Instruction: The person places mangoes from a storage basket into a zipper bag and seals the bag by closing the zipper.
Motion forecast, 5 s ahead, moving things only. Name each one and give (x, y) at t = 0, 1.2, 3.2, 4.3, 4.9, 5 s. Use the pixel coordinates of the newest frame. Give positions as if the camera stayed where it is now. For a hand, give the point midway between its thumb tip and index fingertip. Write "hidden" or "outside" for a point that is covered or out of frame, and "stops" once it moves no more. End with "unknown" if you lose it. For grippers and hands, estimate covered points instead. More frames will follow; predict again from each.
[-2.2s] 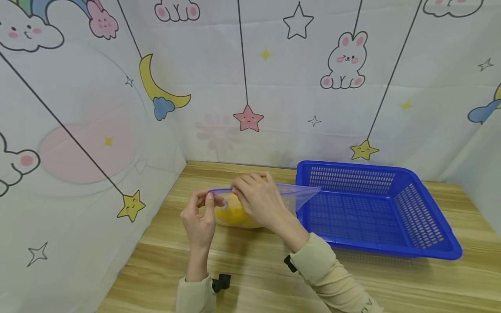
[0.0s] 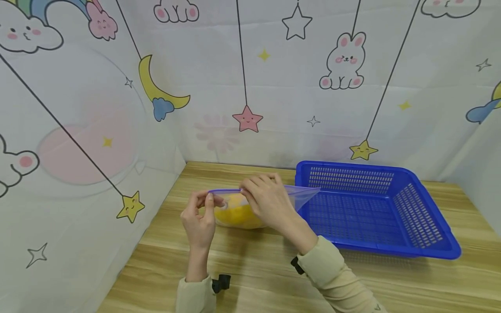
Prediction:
right hand: (238, 189) (245, 190) (262, 188) (269, 189) (273, 189) (273, 189)

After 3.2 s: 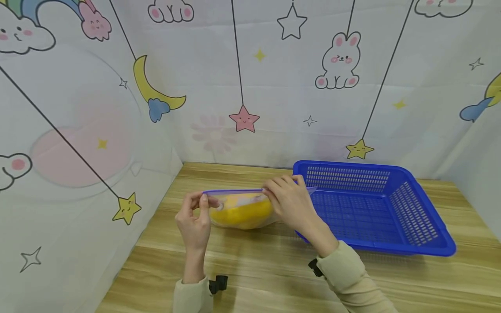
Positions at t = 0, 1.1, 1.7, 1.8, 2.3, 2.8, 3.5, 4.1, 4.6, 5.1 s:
right hand: (259, 188) (266, 189) (270, 189) (270, 189) (274, 189) (277, 190) (283, 190) (288, 191) (292, 190) (296, 190)

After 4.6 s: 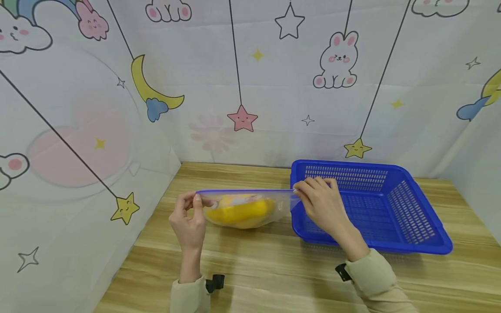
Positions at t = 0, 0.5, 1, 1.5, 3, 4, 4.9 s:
left hand: (197, 194) (196, 194) (195, 194) (196, 194) (200, 195) (208, 192) (228, 196)
right hand: (290, 190) (294, 190) (296, 190) (298, 190) (260, 196) (264, 202) (268, 203)

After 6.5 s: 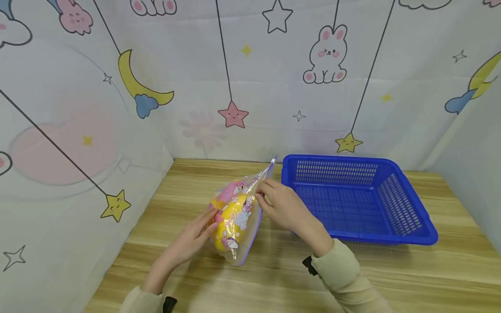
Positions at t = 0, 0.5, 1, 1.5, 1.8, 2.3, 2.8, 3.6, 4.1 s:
clear printed zipper bag of mangoes: (237, 217) (234, 219) (229, 219) (225, 221) (224, 221) (223, 221) (223, 220) (224, 215) (224, 210)
left hand: (215, 215) (214, 221) (212, 229) (217, 236) (221, 239) (232, 241) (238, 238) (240, 227) (239, 220)
right hand: (253, 196) (244, 193) (238, 187) (229, 185) (221, 185) (214, 185) (210, 181) (208, 182) (215, 185)

